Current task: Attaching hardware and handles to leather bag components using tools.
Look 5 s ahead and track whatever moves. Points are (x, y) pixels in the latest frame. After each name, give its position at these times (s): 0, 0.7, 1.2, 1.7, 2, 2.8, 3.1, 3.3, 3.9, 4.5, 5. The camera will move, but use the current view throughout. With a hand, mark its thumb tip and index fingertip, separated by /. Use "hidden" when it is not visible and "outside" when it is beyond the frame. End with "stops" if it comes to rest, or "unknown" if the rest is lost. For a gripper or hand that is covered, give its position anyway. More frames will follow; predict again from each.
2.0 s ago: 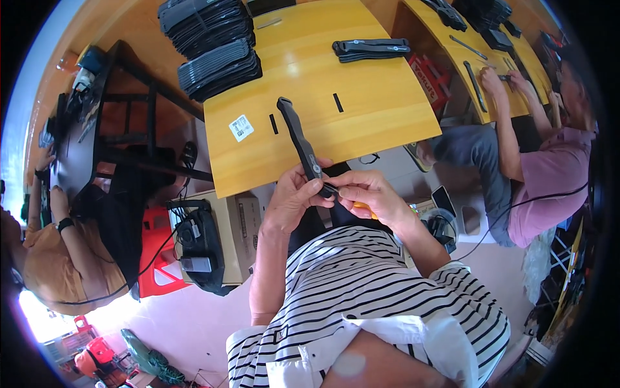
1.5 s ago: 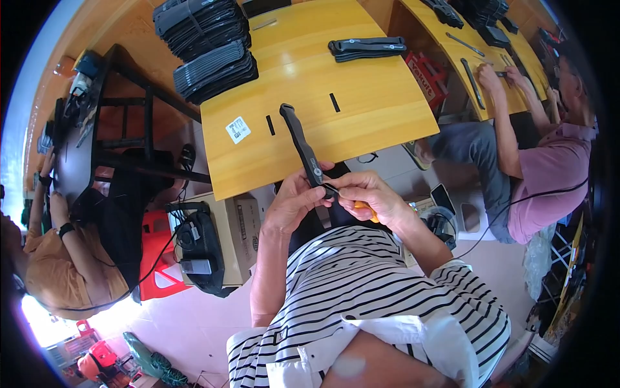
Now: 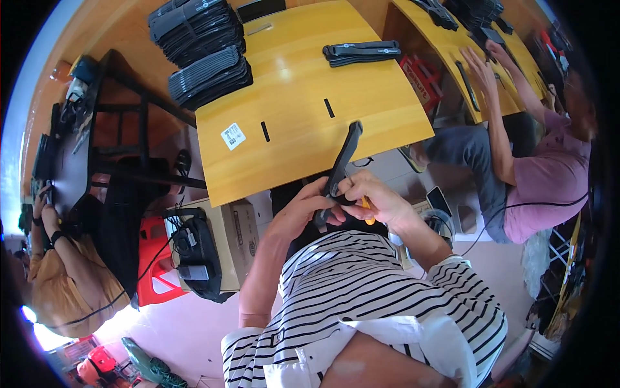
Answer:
small stack of black leather handle straps: (338, 173) (304, 235) (219, 170) (224, 123) stops
black leather handle strap with logo: hidden hidden (366, 89) (281, 137) (283, 163) (289, 120) (291, 112) stops
yellow-handled craft knife: (365, 205) (465, 94) (422, 130) (357, 179) (365, 162) (356, 110) (344, 99) (347, 100) (342, 99) stops
left hand: (334, 201)/(342, 189) (290, 259)/(302, 250) (224, 173)/(227, 172) (291, 170)/(297, 164) (271, 158)/(283, 150) (251, 131)/(256, 137) (254, 121)/(254, 125) (257, 124)/(256, 127) (257, 122)/(256, 126) (258, 124)/(256, 128) (255, 124)/(250, 125)
right hand: (350, 193)/(361, 203) (470, 70)/(471, 81) (402, 120)/(403, 120) (354, 166)/(345, 157) (347, 164)/(341, 156) (332, 107)/(339, 112) (328, 100)/(332, 105) stops

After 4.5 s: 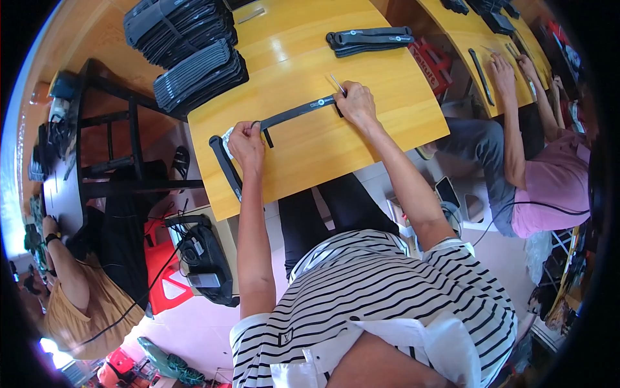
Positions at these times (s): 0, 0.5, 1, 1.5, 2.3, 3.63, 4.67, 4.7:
small stack of black leather handle straps: (228, 169) (228, 169) (228, 169) (228, 169) (229, 170) (220, 199) (213, 180) (213, 180)
yellow-handled craft knife: (344, 94) (345, 90) (341, 106) (336, 123) (385, 128) hidden (387, 95) (387, 95)
left hand: (257, 124)/(255, 128) (254, 125)/(248, 126) (270, 133)/(257, 118) unknown
right hand: (337, 94)/(342, 95) (335, 93)/(340, 95) (335, 109)/(333, 99) (331, 120)/(335, 100) (378, 129)/(379, 121) (346, 171)/(347, 148) (379, 105)/(372, 88) (379, 105)/(373, 88)

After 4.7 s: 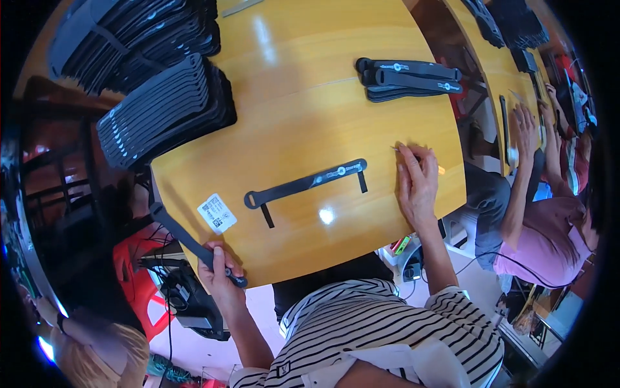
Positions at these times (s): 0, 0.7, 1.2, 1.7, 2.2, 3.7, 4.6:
small stack of black leather handle straps: (197, 248) (206, 250) (214, 235) (216, 250) stops
yellow-handled craft knife: (417, 158) (409, 166) (401, 173) (385, 156) (385, 152) hidden (392, 164)
left hand: (215, 249)/(218, 246) (209, 258)/(210, 248) (240, 246)/(221, 234) (358, 190)/(352, 161) stops
right hand: (403, 166)/(402, 147) (406, 170)/(406, 162) (401, 171)/(398, 163) (382, 157)/(371, 149) (385, 165)/(370, 154) unknown

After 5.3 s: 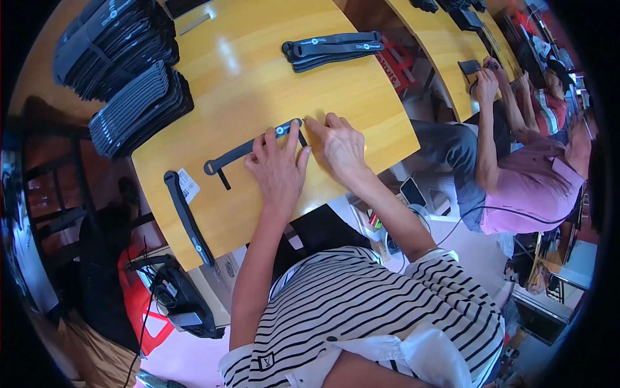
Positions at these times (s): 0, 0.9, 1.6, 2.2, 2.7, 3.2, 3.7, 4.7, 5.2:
yellow-handled craft knife: (325, 129) (340, 132) (241, 30) (235, 19) (339, 142) (331, 148) (330, 146) (342, 155) (347, 156)
small beige strip: (195, 23) (195, 23) (195, 23) (204, 31) (315, 134) stops
left hand: (305, 151)/(295, 125) (302, 149)/(290, 123) (273, 208)/(266, 204) (275, 207)/(266, 201) (295, 158)/(292, 134) (299, 155)/(299, 130) (293, 157)/(302, 130) (296, 149)/(302, 127) (312, 148)/(303, 126)
right hand: (321, 138)/(312, 120) (334, 143)/(327, 126) (226, 31)/(227, 31) (223, 31)/(225, 31) (326, 142)/(324, 131) (322, 147)/(316, 125) (318, 146)/(315, 127) (331, 154)/(325, 143) (335, 156)/(330, 150)

